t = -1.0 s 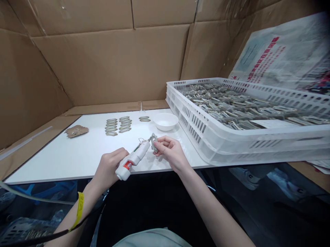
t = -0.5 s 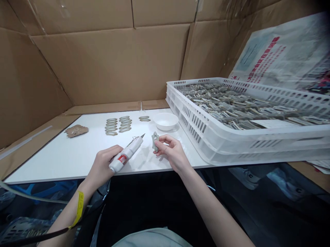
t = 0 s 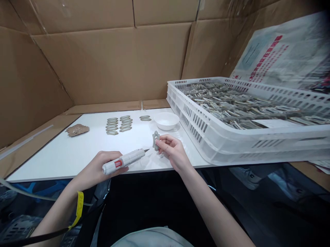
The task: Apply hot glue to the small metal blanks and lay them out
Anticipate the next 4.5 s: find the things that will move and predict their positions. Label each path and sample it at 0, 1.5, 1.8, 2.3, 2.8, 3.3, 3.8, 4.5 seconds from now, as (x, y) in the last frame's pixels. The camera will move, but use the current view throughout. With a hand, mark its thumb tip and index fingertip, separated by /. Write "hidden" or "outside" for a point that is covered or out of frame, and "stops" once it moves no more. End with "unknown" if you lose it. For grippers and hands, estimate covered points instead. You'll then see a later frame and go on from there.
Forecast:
white hot glue gun with red trigger: (125, 160) (126, 152) (126, 152) (126, 152) (126, 152) (120, 153) (97, 148) (94, 144)
small flat metal blank: (156, 141) (154, 142) (154, 142) (154, 142) (154, 142) (155, 141) (153, 140) (140, 119)
left hand: (126, 168)/(118, 171) (134, 161)/(123, 169) (134, 160)/(118, 171) (134, 160)/(117, 171) (133, 160)/(119, 172) (127, 163)/(130, 163) (103, 154)/(112, 154) (96, 151)/(110, 150)
right hand: (155, 140)/(158, 142) (153, 143)/(156, 143) (153, 143)/(155, 143) (153, 143)/(155, 143) (153, 143)/(155, 142) (155, 141)/(156, 142) (152, 140)/(155, 140) (146, 123)/(142, 122)

